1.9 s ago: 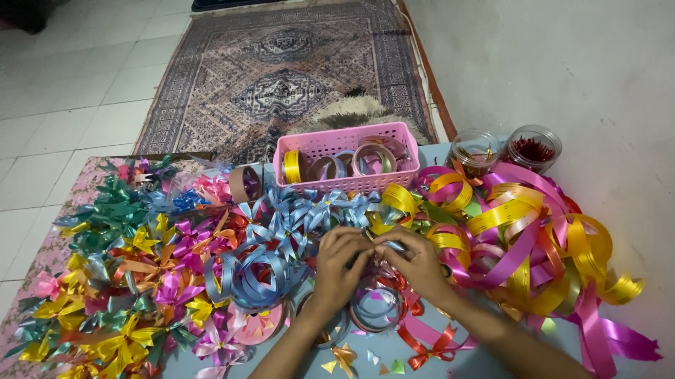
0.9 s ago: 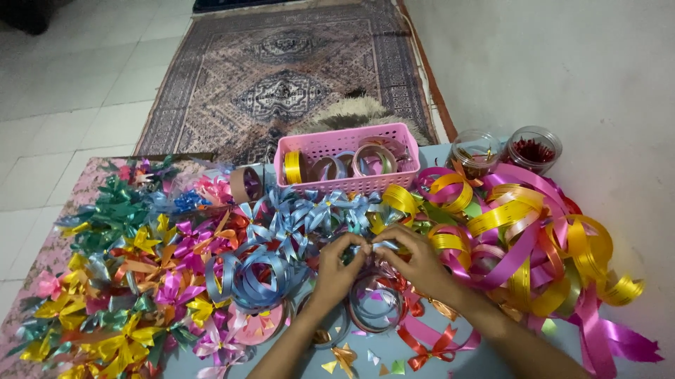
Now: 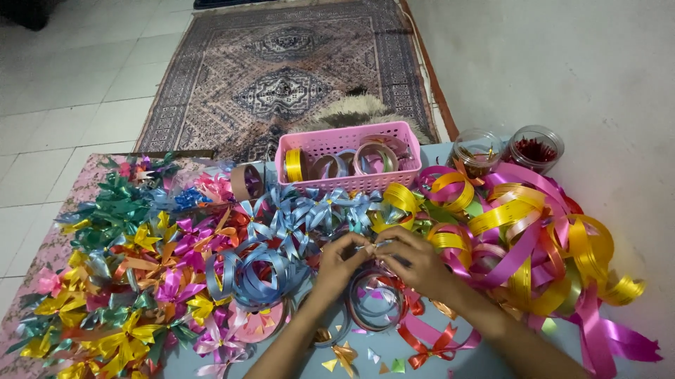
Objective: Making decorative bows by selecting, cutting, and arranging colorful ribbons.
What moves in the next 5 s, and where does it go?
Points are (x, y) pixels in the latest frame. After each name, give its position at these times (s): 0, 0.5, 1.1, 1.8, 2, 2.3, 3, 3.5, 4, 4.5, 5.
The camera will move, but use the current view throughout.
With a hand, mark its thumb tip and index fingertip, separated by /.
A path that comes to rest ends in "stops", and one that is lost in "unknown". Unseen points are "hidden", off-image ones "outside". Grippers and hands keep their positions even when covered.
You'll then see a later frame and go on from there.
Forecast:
right hand: (382, 255)/(376, 253) (378, 252)/(377, 248) (382, 249)/(375, 244) (377, 251)/(376, 251) (377, 251)/(376, 249) (378, 249)/(382, 250) (377, 246)/(383, 240) (380, 247)/(384, 246) (377, 247)/(384, 246) (378, 250)/(387, 250) (377, 254)/(376, 248)

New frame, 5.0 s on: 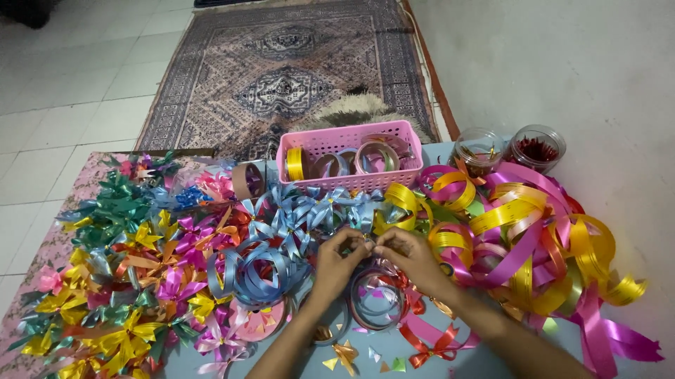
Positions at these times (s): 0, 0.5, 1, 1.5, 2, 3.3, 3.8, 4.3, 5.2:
small light blue ribbon bow: (373, 244) (374, 247) (382, 242) (375, 243) (377, 250) (380, 252) (379, 256) (333, 242) hidden
left hand: (371, 246)/(365, 241) (371, 245)/(367, 242) (378, 252)/(376, 253) (365, 239)/(365, 243) (371, 244)/(368, 249) (375, 255)/(369, 253) (375, 263)/(365, 263) (327, 234)/(319, 238) (345, 233)/(348, 228)
right hand: (378, 253)/(377, 247) (384, 253)/(379, 247) (389, 231)/(387, 214) (384, 252)/(387, 250) (377, 261)/(382, 254) (383, 258)/(383, 257) (386, 263)/(381, 260) (384, 251)/(377, 235) (370, 175)/(366, 174)

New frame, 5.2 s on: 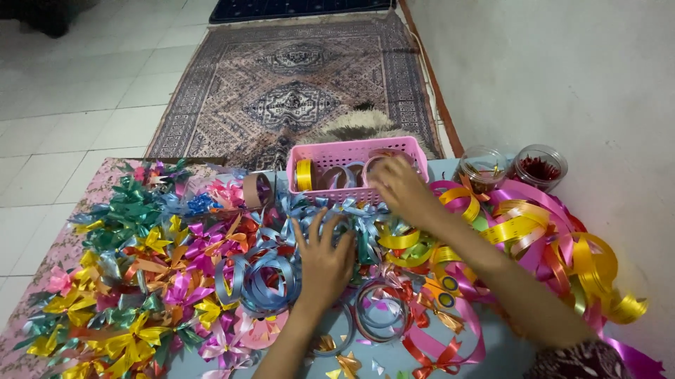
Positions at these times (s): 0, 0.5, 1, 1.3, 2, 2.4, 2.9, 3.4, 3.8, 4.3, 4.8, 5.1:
light blue ribbon roll: (356, 175) (356, 175) (356, 175) (356, 175) (356, 175) (356, 175) (356, 175) (357, 174) (351, 151) (342, 215) (370, 225) (360, 224)
left hand: (351, 239)/(354, 234) (350, 238)/(352, 234) (350, 238)/(352, 235) (350, 239)/(351, 236) (351, 239)/(352, 237) (351, 239)/(353, 236) (353, 238)/(354, 237) (352, 238)/(355, 237) (353, 237)/(355, 227) (332, 245)/(313, 208) (367, 253)/(360, 233) (369, 254)/(360, 239)
right hand: (377, 183)/(372, 182) (364, 154)/(366, 156) (368, 170)/(370, 167) (365, 172)/(380, 162) (368, 158)/(378, 156) (376, 167)/(375, 161) (371, 170)/(374, 172) (360, 171)/(370, 169) (364, 150)/(366, 135) (378, 234)/(378, 203) (409, 223)/(396, 200) (388, 235)/(386, 214)

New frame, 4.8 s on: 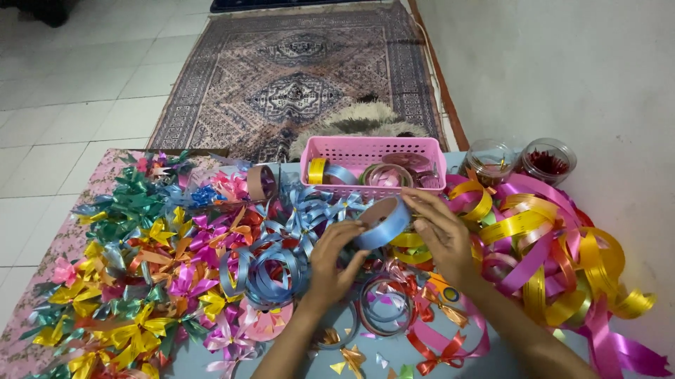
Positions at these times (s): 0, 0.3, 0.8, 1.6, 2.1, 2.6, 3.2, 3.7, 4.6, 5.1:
light blue ribbon roll: (381, 222) (370, 220) (357, 221) (357, 227) (357, 231) (353, 234) (351, 237) (348, 238) stops
left hand: (372, 250)/(365, 229) (374, 251)/(365, 235) (374, 252)/(359, 242) (375, 255)/(361, 248) (373, 263)/(359, 248) (370, 268)/(361, 266) (373, 268)/(370, 254) (370, 269)/(373, 256) stops
right hand: (415, 219)/(402, 196) (393, 232)/(392, 210) (376, 229)/(373, 204) (376, 243)/(372, 208) (383, 253)/(364, 213) (376, 256)/(367, 219) (374, 259)/(370, 243) (375, 260)/(364, 231) (375, 259)/(362, 232) (374, 258)/(359, 219)

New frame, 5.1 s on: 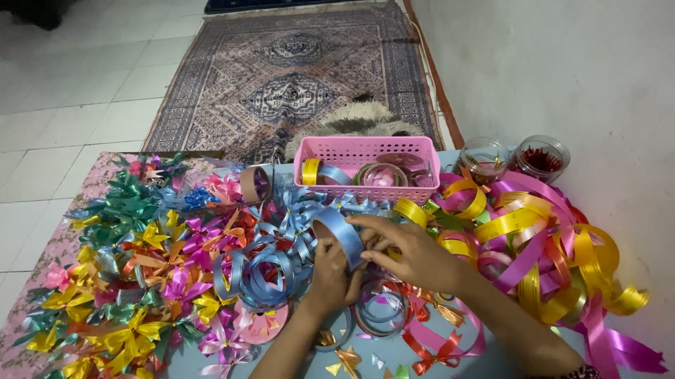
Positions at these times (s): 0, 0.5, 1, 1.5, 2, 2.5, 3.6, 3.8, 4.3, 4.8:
left hand: (361, 267)/(365, 257) (367, 257)/(362, 256) (366, 255)/(364, 258) (371, 257)/(365, 258) (372, 260)/(362, 264) (374, 262)/(364, 264) (369, 264)/(363, 249) (365, 262)/(357, 245) (358, 254)/(349, 242) (355, 251)/(348, 246)
right hand: (368, 258)/(351, 219) (376, 239)/(363, 230) (374, 232)/(368, 223) (369, 225)/(369, 221) (366, 230)/(363, 224) (365, 227)/(364, 229) (363, 232)/(363, 225) (363, 232)/(362, 224) (371, 234)/(372, 227) (358, 241)/(372, 243)

